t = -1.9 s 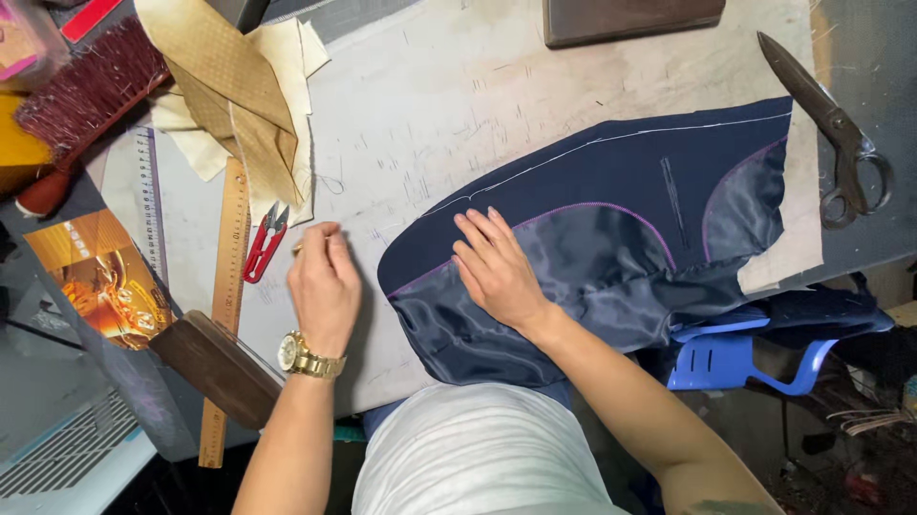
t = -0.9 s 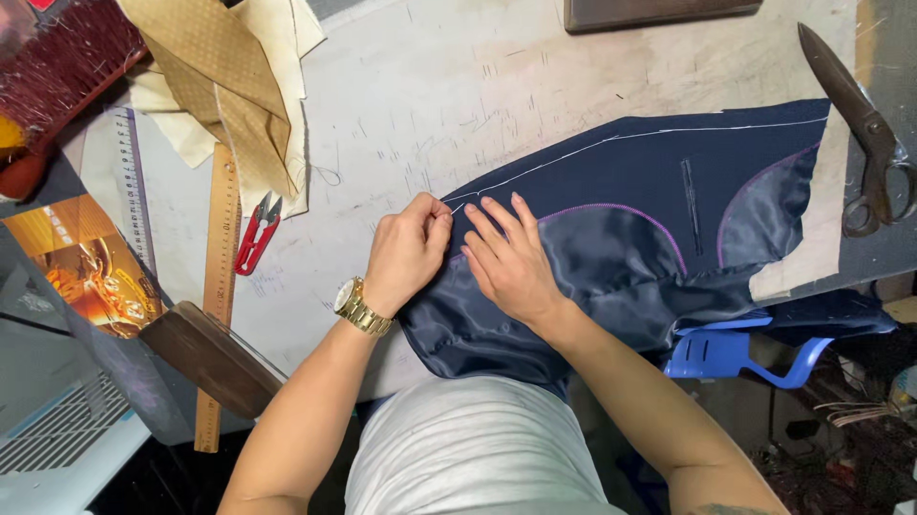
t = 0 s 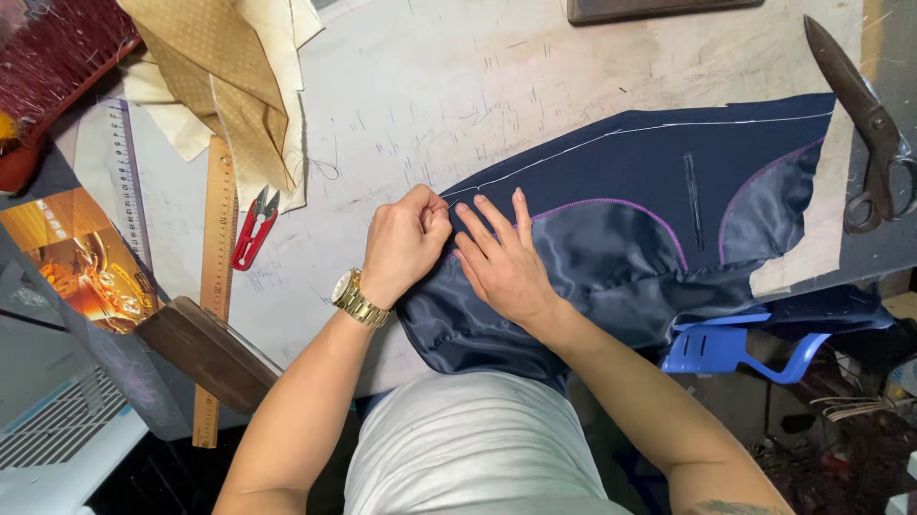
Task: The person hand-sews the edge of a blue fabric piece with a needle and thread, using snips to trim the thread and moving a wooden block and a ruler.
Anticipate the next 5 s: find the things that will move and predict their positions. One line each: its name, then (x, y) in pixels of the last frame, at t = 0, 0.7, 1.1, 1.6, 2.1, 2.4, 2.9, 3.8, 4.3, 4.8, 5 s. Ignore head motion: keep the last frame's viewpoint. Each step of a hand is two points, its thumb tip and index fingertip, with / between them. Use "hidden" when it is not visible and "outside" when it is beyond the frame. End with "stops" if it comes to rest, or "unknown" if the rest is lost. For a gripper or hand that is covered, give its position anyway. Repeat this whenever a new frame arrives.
navy jacket panel with satin lining: (616, 240) (616, 240) (616, 237) (593, 255) (595, 247) (595, 247) (594, 247) (604, 239) (595, 232) (608, 250) (616, 245)
sewing needle with white thread: (449, 206) (450, 203) (448, 203) (456, 197) (461, 199) (464, 203) (470, 210) (413, 215) hidden hidden hidden
left hand: (438, 216)/(441, 220) (441, 212)/(445, 216) (438, 216)/(442, 225) (450, 206)/(453, 217) (450, 209)/(460, 215) (454, 210)/(462, 217) (455, 221)/(458, 229) (392, 209)/(399, 204) (333, 245)/(337, 243) (320, 229)/(325, 223) (326, 228)/(330, 222)
right hand: (454, 247)/(457, 234) (452, 249)/(456, 235) (483, 191)/(468, 172) (471, 197)/(455, 185) (484, 194)/(460, 192) (486, 195)/(466, 196) (488, 206)/(474, 201) (737, 54)/(762, 30) (753, 84)/(797, 82) (538, 192)/(557, 166) (505, 211)/(520, 183)

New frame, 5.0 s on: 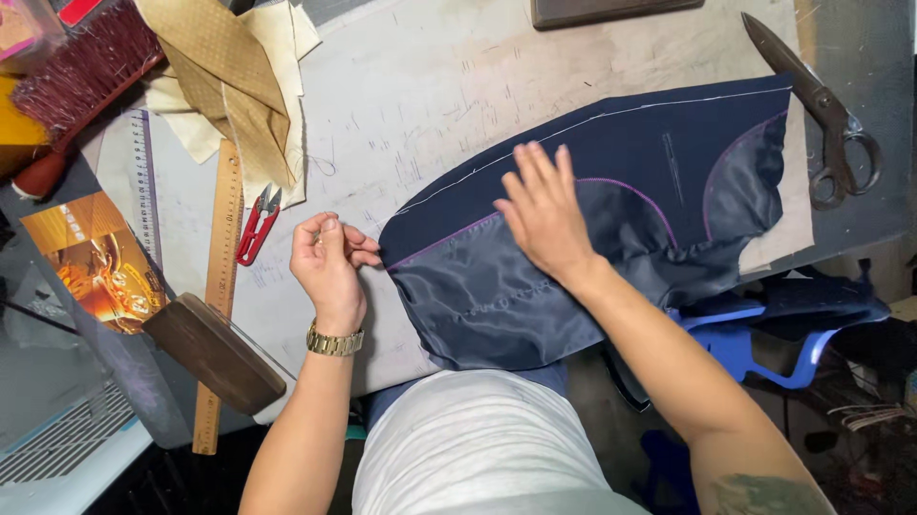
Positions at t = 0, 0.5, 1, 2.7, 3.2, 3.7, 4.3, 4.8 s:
navy jacket panel with satin lining: (595, 232) (595, 232) (595, 232) hidden (451, 163) (437, 148) (434, 165) (441, 163)
sewing needle with white thread: hidden hidden hidden hidden hidden (533, 210) (577, 265) (578, 265)
left hand: (328, 221)/(332, 217) (392, 194)/(401, 196) (396, 201)/(406, 197) unknown
right hand: (492, 201)/(504, 174) (406, 299)/(409, 287) (463, 207)/(466, 202) unknown

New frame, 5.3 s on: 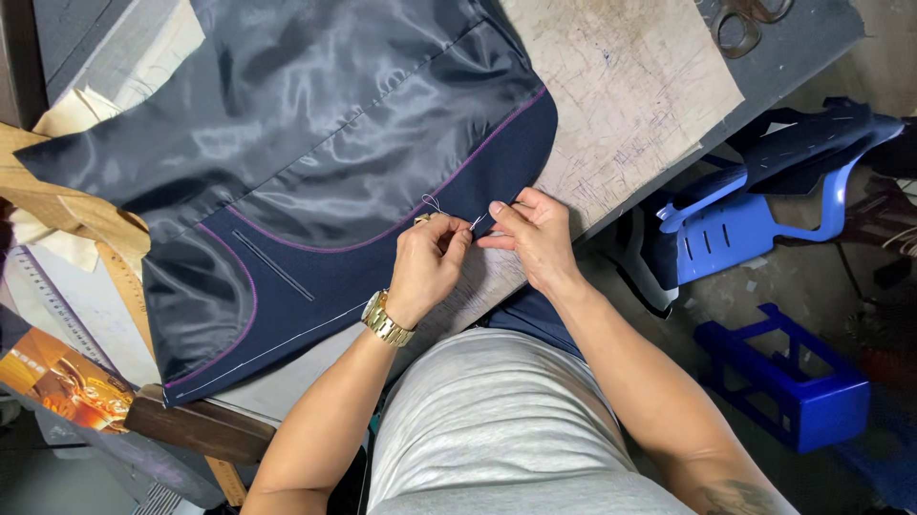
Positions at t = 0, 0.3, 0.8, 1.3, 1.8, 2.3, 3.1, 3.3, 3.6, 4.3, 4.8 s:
sewing needle with white thread: (474, 222) (476, 221) (436, 204) (389, 184) (468, 224) (475, 222) (440, 223) (429, 224) (410, 225) (475, 224) (475, 221)
left hand: (465, 233)/(469, 235) (468, 227)/(473, 229) (482, 220)/(481, 209) (322, 155)/(326, 150) (457, 232)/(461, 232) (468, 231)/(467, 233) (485, 219)/(490, 212) (455, 190)/(460, 195) (357, 194)/(363, 185) (464, 238)/(464, 238) (466, 237)/(460, 237)

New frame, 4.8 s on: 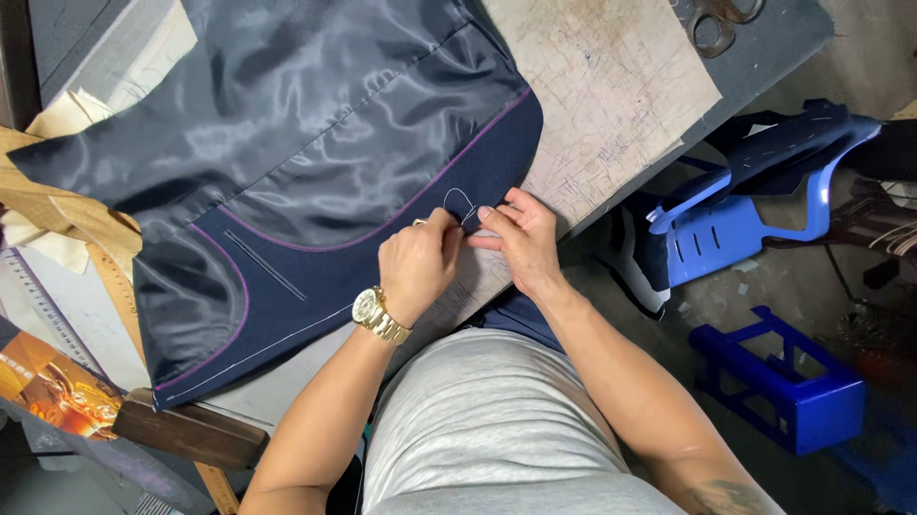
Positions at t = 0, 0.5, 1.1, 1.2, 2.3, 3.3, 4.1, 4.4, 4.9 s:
navy jacket panel with satin lining: (308, 164) (305, 163) (304, 163) (303, 165) (303, 164) (305, 196) stops
large dark tailor's shears: (708, 9) (708, 9) (708, 9) (708, 9) (708, 9) (708, 9) outside outside (546, 204)
sewing needle with white thread: (466, 216) (452, 210) (434, 202) (466, 215) (480, 200) (424, 219) (493, 272) (504, 278) (503, 282)
left hand: (457, 232)/(451, 232) (452, 181)/(459, 188) (397, 192)/(401, 185) (453, 224)/(454, 226) (473, 216)/(468, 204) (393, 204)/(402, 207) (487, 287)/(493, 287) (501, 292)/(506, 289) (494, 291)/(500, 288)
right hand: (480, 210)/(486, 195) (483, 213)/(487, 201) (476, 210)/(485, 196) (480, 206)/(488, 192) (483, 212)/(487, 195) (521, 129)/(561, 87) outside outside (530, 217)/(555, 210)

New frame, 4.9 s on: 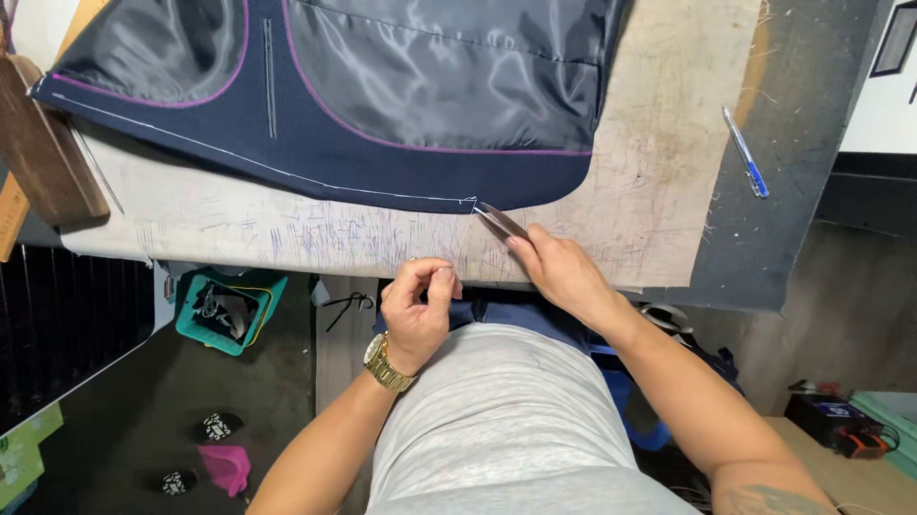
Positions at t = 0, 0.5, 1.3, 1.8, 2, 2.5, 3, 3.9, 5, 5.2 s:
navy jacket panel with satin lining: (365, 79) (365, 79) (365, 79) (365, 79) (365, 79) (365, 79) (365, 79) (383, 43) outside outside
large dark tailor's shears: (533, 243) (531, 239) (666, 175) (680, 183) stops
sewing needle with white thread: (457, 265) (445, 262) outside hidden hidden hidden hidden hidden hidden hidden
left hand: (444, 266)/(450, 267) (434, 260)/(440, 262) outside outside outside (119, 313)/(158, 308) (372, 376)/(389, 370) (114, 131)/(131, 146) outside outside
right hand: (512, 243)/(531, 256) (510, 231)/(524, 252) (623, 149)/(648, 143) (441, 210)/(457, 203) (406, 224)/(410, 209) (111, 142)/(138, 155) (322, 184)/(314, 185) (559, 179)/(593, 169) unknown

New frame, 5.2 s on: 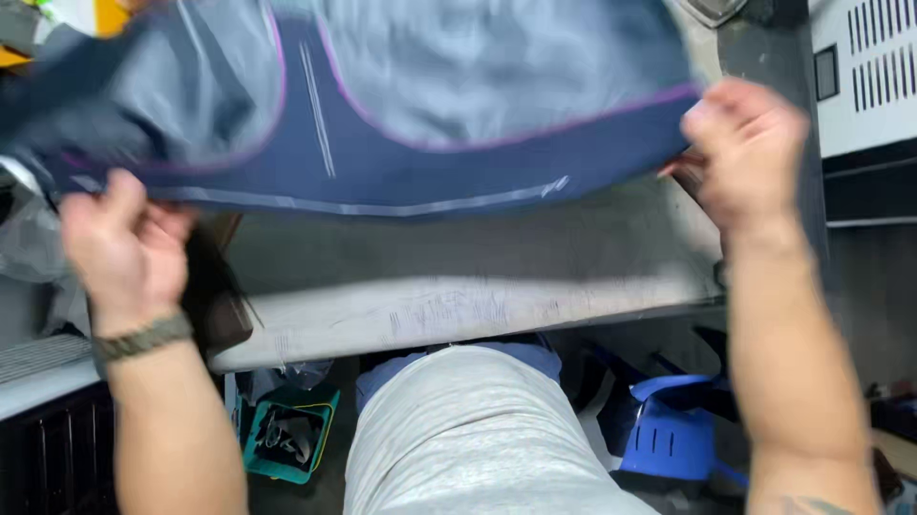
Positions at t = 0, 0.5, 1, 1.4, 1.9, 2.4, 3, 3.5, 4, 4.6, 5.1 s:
navy jacket panel with satin lining: (408, 93) (410, 164) (410, 164) (410, 164) (410, 164) (410, 164) (410, 164) (428, 162) (469, 279) (467, 240) (483, 221)
left hand: (138, 174)/(125, 185) (297, 250)/(287, 225) (498, 234)/(507, 214) (541, 211)/(545, 186) (410, 261)/(399, 239) (433, 207)/(427, 179) (306, 294)/(316, 275) (307, 287)/(303, 258) (167, 267)/(165, 266) (273, 203)/(255, 189) (458, 178)/(463, 144)
right hand: (683, 116)/(702, 96) (531, 250)/(532, 237) (574, 186)/(574, 172) (593, 182)/(593, 167) (572, 227)/(578, 204) (486, 222)/(486, 201) (592, 250)/(616, 213) (641, 217)/(626, 197) (853, 192)/(848, 168) (714, 175)/(714, 163) (520, 174)/(523, 157)

